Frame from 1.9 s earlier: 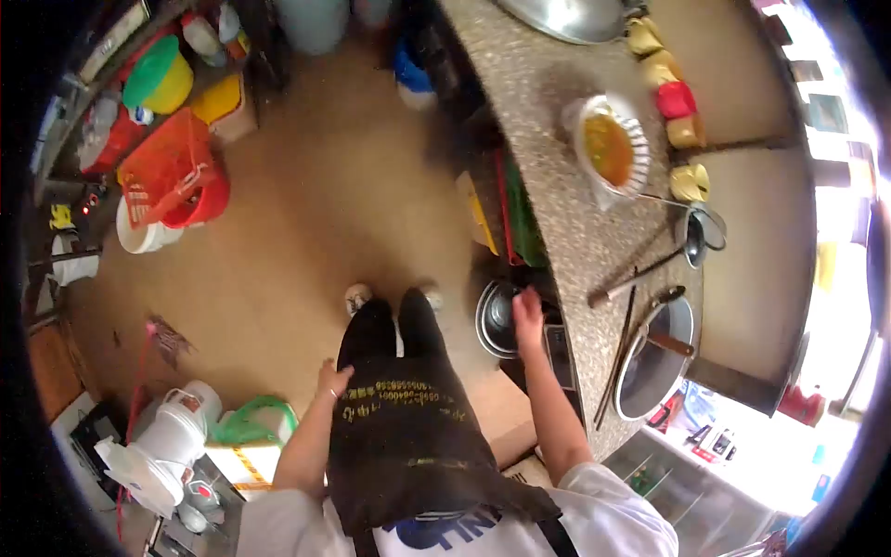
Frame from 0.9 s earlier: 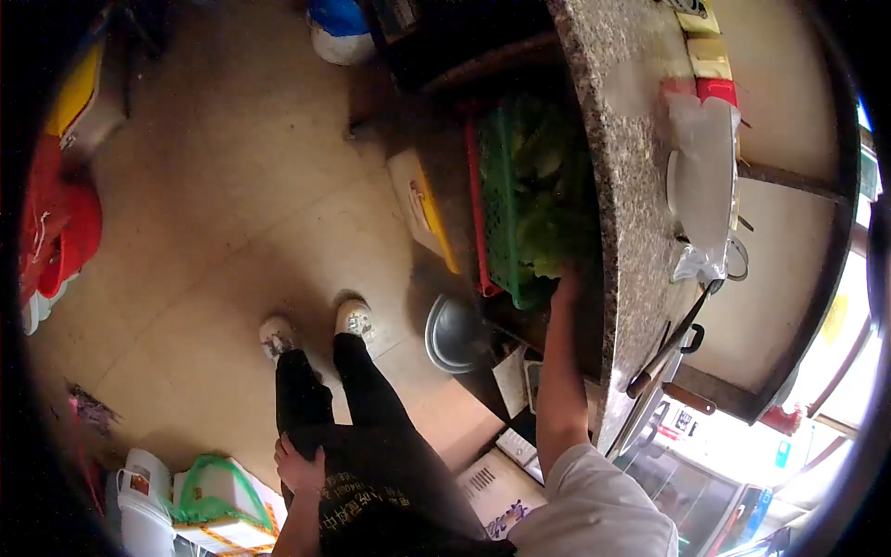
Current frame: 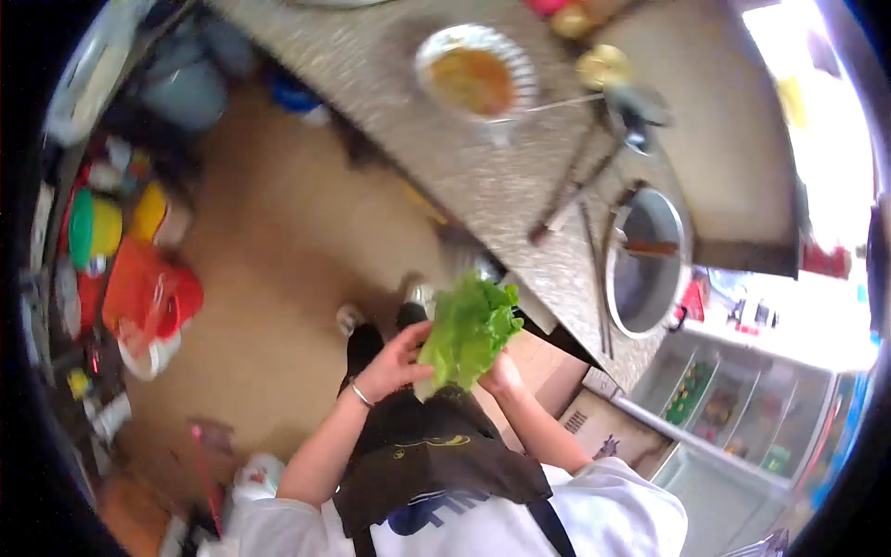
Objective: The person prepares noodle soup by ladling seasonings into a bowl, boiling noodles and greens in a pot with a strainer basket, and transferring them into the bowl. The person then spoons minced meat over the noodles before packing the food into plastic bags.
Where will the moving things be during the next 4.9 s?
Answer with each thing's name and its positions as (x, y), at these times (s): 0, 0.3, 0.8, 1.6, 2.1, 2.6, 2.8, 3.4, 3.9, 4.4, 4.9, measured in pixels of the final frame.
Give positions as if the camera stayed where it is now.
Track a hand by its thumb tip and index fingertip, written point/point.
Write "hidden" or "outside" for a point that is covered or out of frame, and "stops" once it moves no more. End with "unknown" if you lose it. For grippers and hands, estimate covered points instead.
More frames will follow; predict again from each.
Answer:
green lettuce leaves: (469, 331) (618, 323) (622, 260) (642, 278) (642, 278) (642, 278) (643, 279) (651, 276) (654, 269) stops
wooden-handled noodle strainer basket: (621, 251) (621, 251) (621, 251) (621, 251) (621, 251) (621, 251) (621, 251) (621, 251) (621, 251) (621, 249) (646, 263)
portion of white noodles: hidden (599, 249) (599, 249) (599, 249) (599, 249) (599, 249) (599, 249) (599, 249) (599, 249) (602, 246) (623, 254)
long dark chopstick: (594, 285) (594, 285) (594, 285) (594, 285) (597, 269) (666, 344) (664, 306) (670, 324) (649, 322) (623, 306) (592, 320)
left hand: (432, 366)/(430, 326) (629, 358)/(636, 328) (679, 297)/(671, 276) (583, 299)/(570, 285) (461, 49)/(447, 47) outside outside outside (598, 12)/outside (666, 241)/(665, 229) (672, 273)/(677, 265)
right hand: (483, 331)/(469, 321) (660, 353)/(655, 335) (694, 325)/(690, 317) (655, 327)/(652, 325) (604, 350)/(609, 345) (645, 415)/(650, 406) (653, 373)/(655, 363) (664, 371)/(663, 365) (642, 367)/(637, 368) (634, 367)/(632, 366) (614, 401)/(609, 397)

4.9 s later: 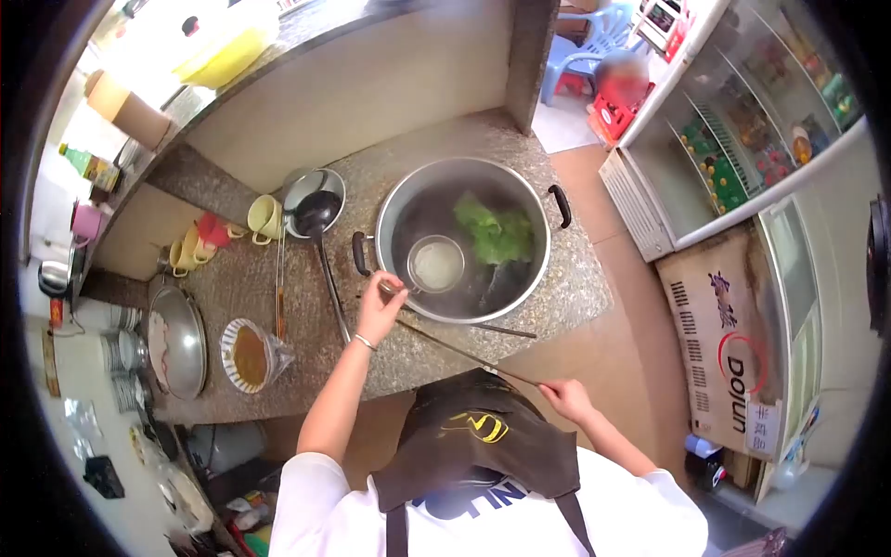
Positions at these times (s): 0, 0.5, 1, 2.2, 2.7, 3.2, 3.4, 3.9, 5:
wooden-handled noodle strainer basket: (436, 263) (438, 268) (448, 301) (497, 284) (492, 293) (478, 293) (456, 298) (427, 315) (423, 318)
portion of white noodles: (436, 265) (439, 268) (441, 300) (487, 291) (480, 309) (462, 315) (433, 320) (398, 343) (385, 355)
long dark chopstick: (459, 351) (392, 328) stops
left hand: (407, 293)/(398, 286) (420, 335)/(408, 329) (407, 432)/(401, 414) (406, 397)/(393, 388) (401, 416)/(391, 409) (387, 431)/(381, 425) (362, 436)/(357, 429) (320, 453)/(319, 448) (304, 456)/(303, 452)
right hand: (542, 389)/(540, 385) (440, 354)/(432, 348) (432, 396)/(420, 395) (532, 364)/(516, 366) (531, 358)/(515, 361) (508, 361)/(486, 362) (469, 381)/(448, 378) (413, 389)/(403, 383) (397, 394)/(386, 386)

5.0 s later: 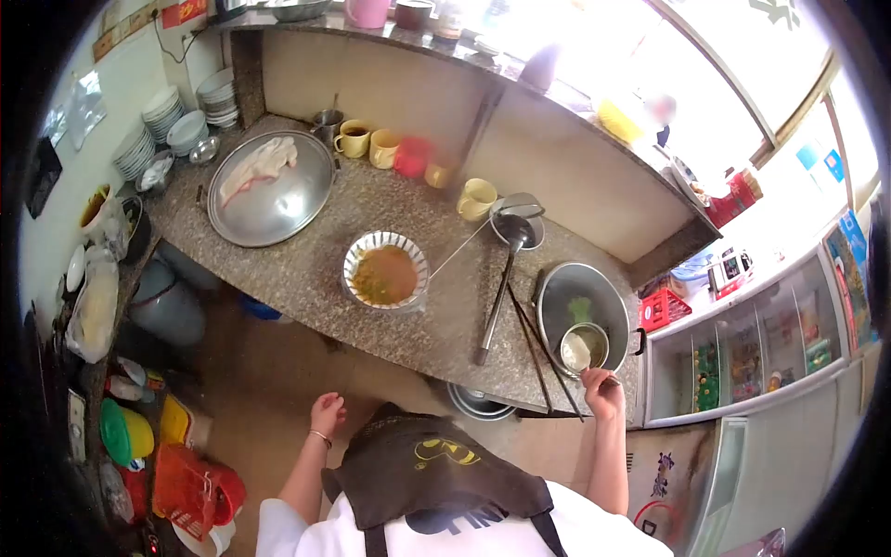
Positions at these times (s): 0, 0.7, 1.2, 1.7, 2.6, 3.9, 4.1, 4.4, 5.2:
wooden-handled noodle strainer basket: (583, 348) (435, 231) (407, 248) (405, 251) (402, 255) (274, 316) (263, 420) (248, 514) (176, 496)
portion of white noodles: (575, 352) (436, 228) (405, 249) (395, 261) (389, 268) stops
left hand: (340, 400)/(336, 395) (319, 416)/(315, 412) (312, 430)/(308, 428) (315, 430)/(312, 427) (317, 431)/(313, 428) (371, 421)/(376, 412) (353, 463)/(358, 461) (317, 531)/(323, 528) (196, 489)/(202, 489)
right hand: (605, 371)/(591, 366) (448, 325)/(442, 317) (419, 329)/(417, 320) (418, 326)/(416, 318) (418, 324)/(416, 316) (354, 399)/(346, 398) (346, 435)/(346, 437) (344, 437)/(350, 441) (363, 457)/(370, 456)

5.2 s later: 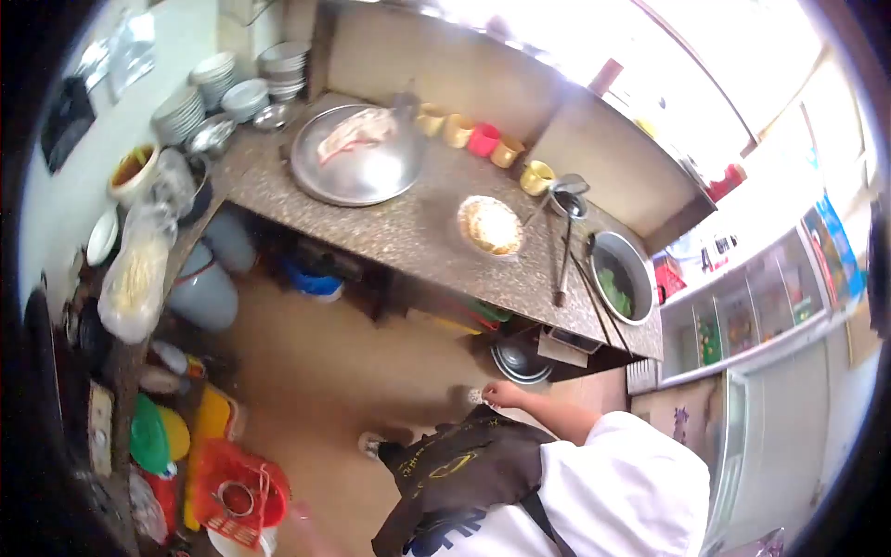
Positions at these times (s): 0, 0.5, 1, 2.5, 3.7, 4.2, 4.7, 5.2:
green lettuce leaves: (614, 291) (614, 291) (614, 291) (652, 279) (686, 237) (686, 237) (660, 229) (671, 224)
long dark chopstick: (612, 297) (612, 297) (600, 295) (654, 320) (565, 267) stops
long wooden-handled mesh skimmer: (569, 185) (569, 185) (573, 187) (595, 203) (649, 234) (627, 297) (602, 267) (631, 254)
left hand: (261, 485)/(268, 484) (355, 413)/(361, 415) (539, 248)/(534, 240) (576, 254)/(570, 247) (628, 276)/(623, 291) (543, 283)/(538, 293) (553, 290)/(548, 295) (552, 297)/(546, 300)
right hand: (482, 395)/(483, 395) (584, 290)/(587, 286) (624, 342)/(626, 339) (677, 325)/(675, 327) (632, 280)/(625, 279) (645, 320)/(645, 323) (634, 293)/(632, 295) (652, 308)/(642, 302)

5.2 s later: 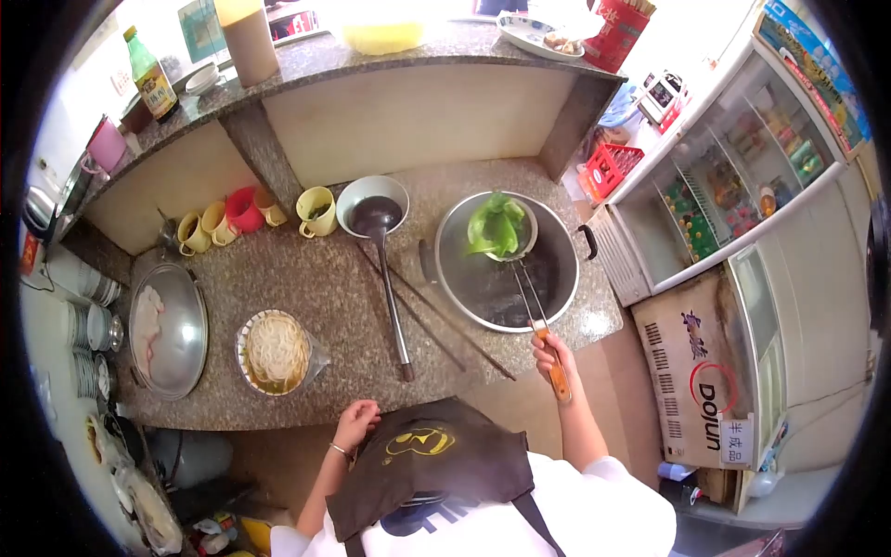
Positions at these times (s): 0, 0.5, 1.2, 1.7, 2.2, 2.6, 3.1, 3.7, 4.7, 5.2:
green lettuce leaves: (494, 226) (501, 247) (495, 244) (492, 254) (287, 317) (255, 359) stops
long wooden-handled mesh skimmer: (503, 228) (502, 246) (509, 237) (504, 246) (327, 288) (276, 307) (383, 199) (365, 211) stops
steel bowl of minced meat: hidden hidden (74, 188) (74, 188) (74, 188) (74, 188) (74, 188) (74, 188) (128, 372) (193, 400)
metal serving spoon: hidden hidden hidden hidden hidden hidden hidden hidden (137, 371) (209, 389)
left hand: (373, 407)/(375, 404) (374, 407)/(376, 404) (380, 430)/(381, 427) (381, 443)/(382, 439) (328, 447)/(331, 443) (290, 453)/(294, 451) (236, 425)/(244, 426) (58, 236)/(66, 238) (113, 400)/(112, 403) (162, 412)/(158, 414)
right hand: (546, 335)/(530, 326) (542, 344)/(535, 347) (549, 325)/(535, 320) (543, 329)/(526, 323) (411, 421)/(411, 420) (340, 442)/(333, 409) (401, 313)/(407, 284) (395, 333)/(409, 323) (144, 341)/(144, 340) (219, 386)/(224, 386)

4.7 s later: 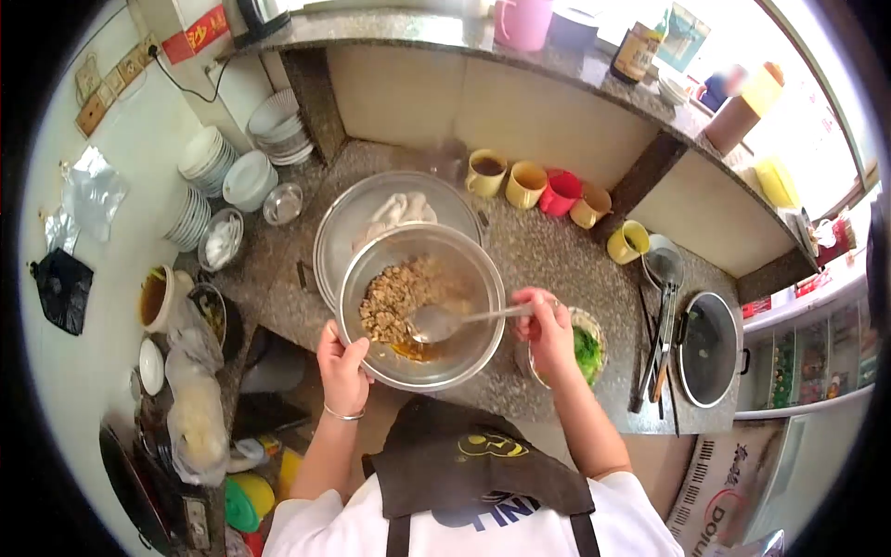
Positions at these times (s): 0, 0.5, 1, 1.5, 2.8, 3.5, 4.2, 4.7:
steel bowl of minced meat: (420, 306) (520, 380) (544, 364) (512, 378) (503, 371) (508, 377) (485, 375) (422, 235)
metal serving spoon: (462, 319) (584, 382) (565, 401) (583, 373) (582, 370) (559, 388) (604, 337) (475, 270)
left hand: (365, 337)/(355, 338) (476, 386)/(466, 387) (516, 393)/(509, 399) (479, 406)/(478, 400) (468, 396)/(461, 397) (474, 401)/(467, 403) (446, 397)/(438, 399) (359, 248)/(352, 241)
right hand: (539, 298)/(520, 292) (618, 386)/(606, 385) (608, 402)/(594, 402) (630, 387)/(617, 384) (627, 380)/(615, 376) (616, 377)/(603, 381) (635, 362)/(626, 356) (543, 350)/(553, 300)

